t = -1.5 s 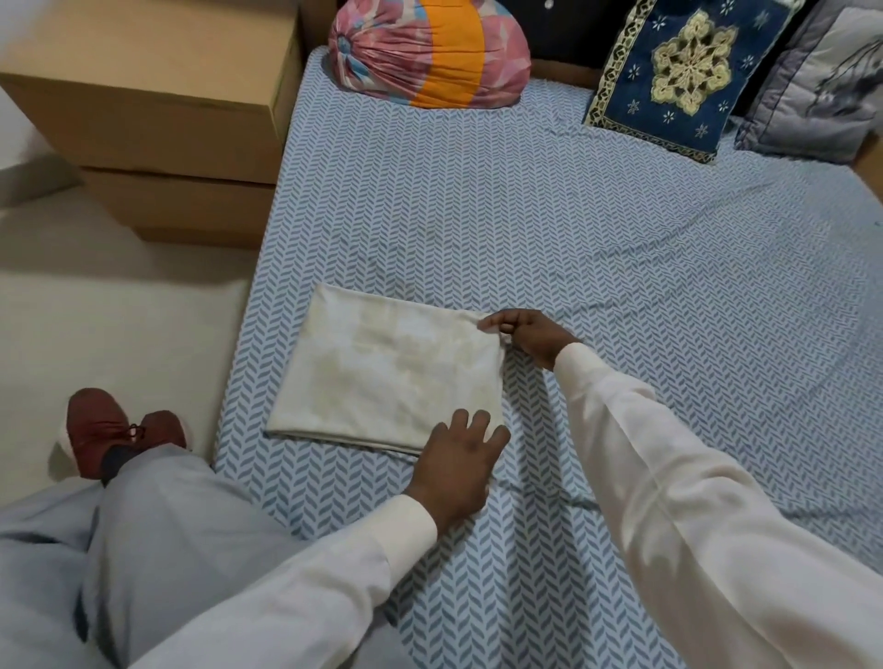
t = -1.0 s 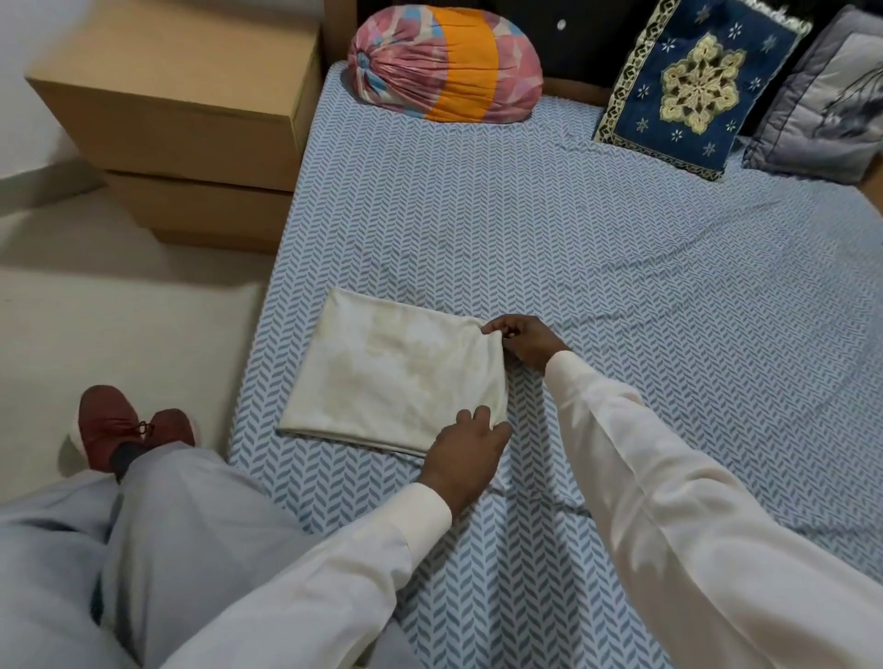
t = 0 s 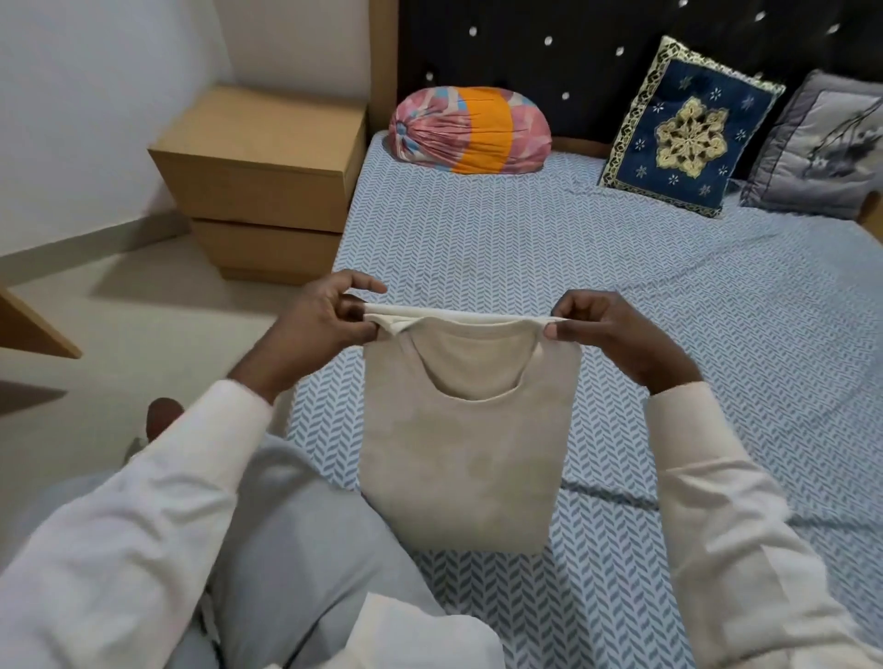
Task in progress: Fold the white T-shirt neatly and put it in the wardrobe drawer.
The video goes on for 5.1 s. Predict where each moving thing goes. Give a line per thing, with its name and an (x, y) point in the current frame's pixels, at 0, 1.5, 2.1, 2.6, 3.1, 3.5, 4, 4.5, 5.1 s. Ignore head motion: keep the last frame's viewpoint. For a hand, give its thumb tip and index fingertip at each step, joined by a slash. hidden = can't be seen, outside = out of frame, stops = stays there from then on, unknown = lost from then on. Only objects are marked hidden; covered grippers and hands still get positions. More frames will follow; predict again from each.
white T-shirt: (466, 430) (432, 441) (439, 436) (440, 430) (356, 363) (79, 240) outside hidden outside
left hand: (375, 337)/(386, 297) (382, 438)/(353, 439) (395, 425)/(380, 370) (407, 428)/(399, 379) (327, 365)/(339, 314) (73, 271)/(102, 203) outside unknown
right hand: (544, 333)/(554, 330) (486, 442)/(513, 446) (483, 432)/(511, 384) (472, 445)/(482, 399) (407, 373)/(411, 316) (209, 282)/(220, 216) outside outside outside

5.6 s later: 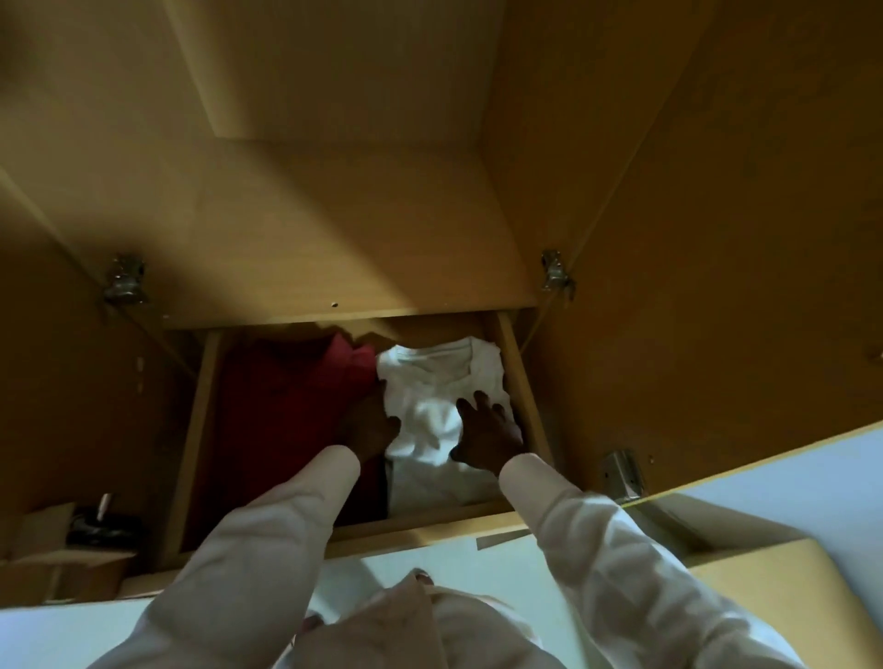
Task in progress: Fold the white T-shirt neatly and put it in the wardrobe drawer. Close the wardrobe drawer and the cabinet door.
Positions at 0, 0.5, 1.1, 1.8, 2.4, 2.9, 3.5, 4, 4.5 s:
white T-shirt: (439, 421) (445, 412) (443, 426) (418, 409) (357, 446) (357, 446) (357, 446) (357, 446) hidden
red folded shirt: (287, 414) (287, 414) (301, 425) (304, 424) (292, 412) (297, 405) (296, 357) (296, 357) hidden
wooden wardrobe drawer: (366, 543) (366, 543) (366, 543) (366, 543) (366, 543) (366, 543) (348, 459) (353, 428) (363, 348)
left hand: (394, 421)/(383, 377) (401, 410)/(406, 366) (356, 456)/(329, 419) (298, 480)/(289, 450) (275, 507)/(280, 510) (281, 497)/(283, 493) (285, 394)/(278, 396) (286, 422)/(294, 424) (289, 351)/(292, 348)
right hand: (457, 451)/(465, 405) (467, 400)/(486, 359) (433, 496)/(457, 425) (399, 438)/(415, 383) (306, 481)/(295, 430) (295, 468)/(309, 403) (419, 458)/(427, 463) (439, 403)/(439, 406) (427, 338)/(420, 340)

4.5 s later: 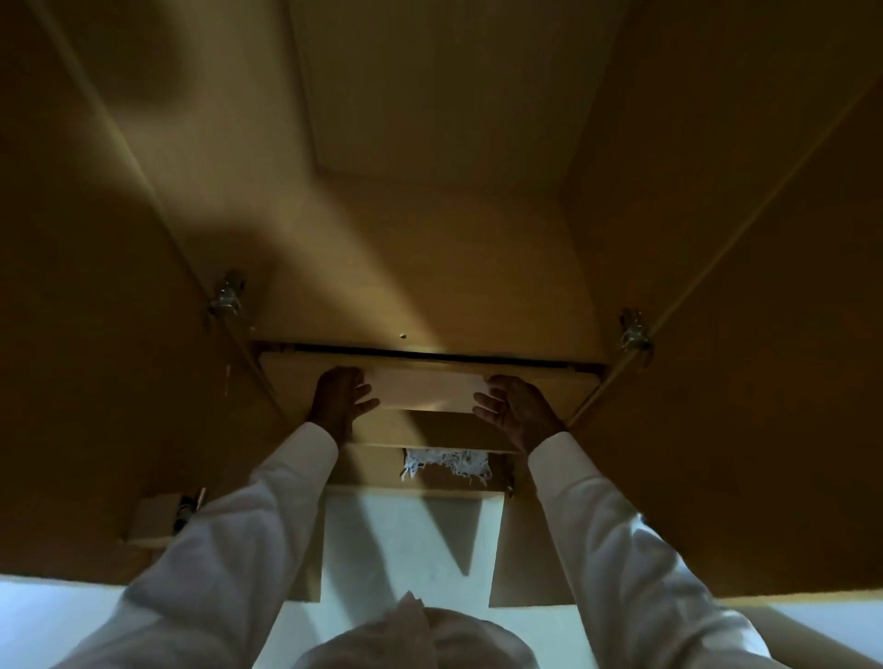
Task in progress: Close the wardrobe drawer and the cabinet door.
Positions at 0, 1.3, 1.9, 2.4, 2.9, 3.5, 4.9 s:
wooden wardrobe drawer: (428, 386) (98, 663) (98, 663) (98, 663) (98, 663) (98, 663) hidden
wardrobe door with keyhole and sticker: (766, 386) (766, 386) (775, 427) (641, 305) (640, 235) (580, 266) (580, 266)
plain wardrobe door with handle: (103, 345) (103, 345) (103, 345) (103, 345) (103, 345) (103, 345) (286, 228)
left hand: (355, 375)/(357, 372) (609, 536)/(615, 524) (718, 542)/(674, 439) (521, 375)/(496, 357) (455, 261)/(455, 242) (245, 477)/(272, 458) (345, 360)/(357, 371)
right hand: (489, 381)/(482, 383) (682, 637)/(713, 616) (687, 541)/(688, 514) (523, 400)/(533, 415) (474, 287)/(475, 291) (343, 429)/(347, 409) (421, 360)/(437, 356)

